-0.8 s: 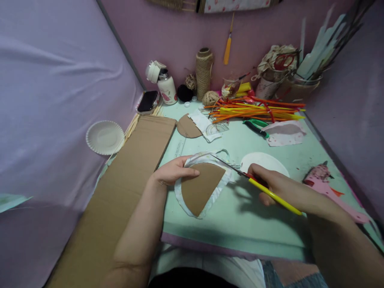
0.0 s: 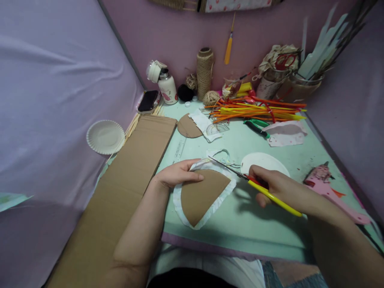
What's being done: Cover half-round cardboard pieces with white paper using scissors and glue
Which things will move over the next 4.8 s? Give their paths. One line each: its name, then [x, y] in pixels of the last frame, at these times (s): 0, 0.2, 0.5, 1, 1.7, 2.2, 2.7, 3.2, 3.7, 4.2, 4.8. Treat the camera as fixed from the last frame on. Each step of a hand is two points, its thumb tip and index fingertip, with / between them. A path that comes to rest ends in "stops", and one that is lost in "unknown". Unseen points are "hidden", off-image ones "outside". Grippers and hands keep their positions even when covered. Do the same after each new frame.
scissors with red and yellow handles: [248, 179] [249, 180] [249, 181] [248, 183] [246, 186] [246, 188] [249, 187] [249, 187] [247, 187] [243, 187] [243, 187]
half-round cardboard with white paper backing: [203, 194] [202, 195] [201, 197] [201, 198] [201, 201] stops
left hand: [205, 179]/[213, 168] [206, 178]/[213, 169] [205, 179]/[212, 172] [206, 168]/[210, 174] [210, 175]/[215, 181] [211, 177]/[216, 184] [209, 177]/[216, 182] [210, 176]/[210, 188] [210, 178]/[211, 187] [212, 178]/[214, 185] [212, 177]/[218, 182]
right hand: [253, 198]/[258, 186] [252, 199]/[260, 186] [253, 199]/[264, 186] [257, 202]/[257, 188] [258, 207]/[256, 190] [257, 208]/[258, 192] [256, 204]/[261, 192] [257, 199]/[260, 190] [258, 205]/[257, 188] [255, 208]/[251, 190] [250, 205]/[252, 191]

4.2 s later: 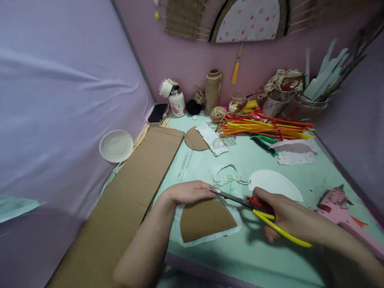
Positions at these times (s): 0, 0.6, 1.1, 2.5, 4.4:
scissors with red and yellow handles: [253, 206] [253, 207] [252, 202] [259, 188] [249, 185]
half-round cardboard with white paper backing: [207, 219] [207, 219] [207, 219] [230, 168] [203, 155]
left hand: [221, 195]/[222, 202] [221, 194]/[226, 199] [221, 195]/[232, 200] [227, 173]/[229, 168] [205, 156]/[205, 145]
right hand: [267, 232]/[262, 211] [262, 228]/[264, 212] [256, 212]/[264, 207] [232, 201]/[234, 191] [258, 200]/[233, 188]

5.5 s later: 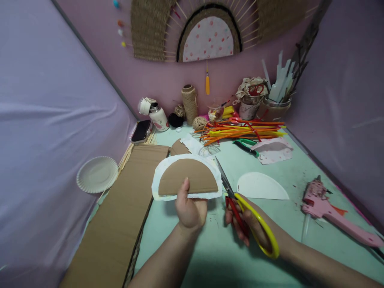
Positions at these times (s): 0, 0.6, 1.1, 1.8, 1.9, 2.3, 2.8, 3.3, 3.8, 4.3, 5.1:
left hand: [186, 176]/[186, 165] [184, 176]/[182, 164] [179, 172]/[180, 162] [187, 174]/[186, 164] [187, 175]/[186, 164] [186, 174]/[184, 163] [183, 171]/[185, 163] [186, 174]/[188, 166] [184, 173]/[186, 164] [179, 172]/[182, 163] [183, 175]/[188, 167]
right hand: [243, 209]/[230, 213] [238, 207]/[233, 214] [236, 206]/[232, 214] [249, 211]/[233, 214] [248, 211]/[233, 214] [241, 208]/[235, 212] [241, 207]/[236, 213] stops

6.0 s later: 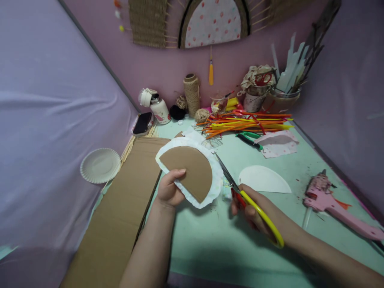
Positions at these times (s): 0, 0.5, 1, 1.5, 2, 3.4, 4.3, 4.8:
scissors with red and yellow handles: [239, 193] [239, 192] [244, 169] [237, 156] [238, 160] stops
half-round cardboard with white paper backing: [189, 170] [188, 170] [184, 163] [185, 163] [194, 167] [205, 161] [206, 161] [196, 167]
left hand: [184, 170]/[190, 163] [183, 170]/[188, 162] [184, 166]/[185, 152] [182, 164]/[181, 155] [194, 165]/[191, 156] [174, 158]/[180, 147] [202, 165]/[206, 161] [200, 163]/[201, 159]
right hand: [243, 204]/[238, 208] [234, 201]/[239, 203] [241, 178]/[247, 175] [244, 159]/[244, 158] unknown

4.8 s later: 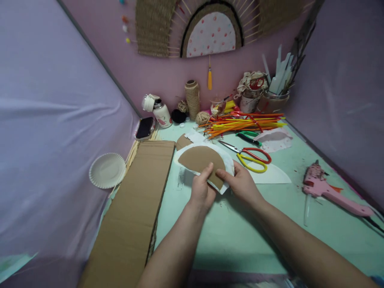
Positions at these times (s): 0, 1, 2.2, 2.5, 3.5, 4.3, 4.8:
scissors with red and yellow handles: [243, 154] [243, 154] [243, 154] [241, 153] [214, 176] [213, 180] [213, 180]
half-round cardboard with white paper backing: [205, 164] [201, 161] [199, 161] [193, 160] [170, 164] [173, 165] [174, 164]
left hand: [209, 160]/[209, 156] [199, 159]/[201, 151] [202, 159]/[200, 152] [197, 157]/[195, 150] [170, 161]/[169, 151] [175, 162]/[172, 153] [177, 161]/[174, 153]
right hand: [216, 168]/[217, 162] [222, 160]/[219, 162] [245, 150]/[244, 151] [254, 160]/[253, 160] [215, 188]/[213, 189] [211, 192]/[215, 196] [212, 189]/[217, 196]

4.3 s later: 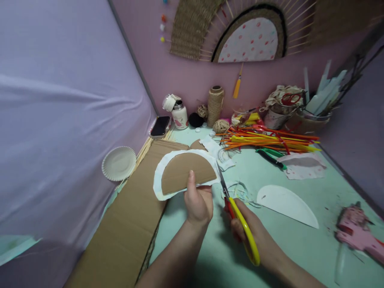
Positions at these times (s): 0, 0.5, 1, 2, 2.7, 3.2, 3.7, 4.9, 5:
scissors with red and yellow handles: [229, 200] [230, 200] [231, 201] [235, 200] [236, 202] [238, 203] stops
half-round cardboard with white paper backing: [187, 172] [188, 172] [188, 171] [192, 169] [190, 167] stops
left hand: [190, 169]/[187, 159] [191, 169]/[189, 159] [190, 169]/[189, 159] [194, 168]/[195, 158] [192, 167]/[192, 156] [193, 166]/[194, 157] [196, 166]/[198, 157] [193, 167]/[194, 158] [194, 167]/[195, 159]
right hand: [225, 213]/[227, 217] [228, 211]/[229, 217] [224, 209]/[229, 218] [234, 210]/[231, 215] [229, 210]/[234, 217] [237, 213]/[233, 216] [240, 213]/[235, 216] stops

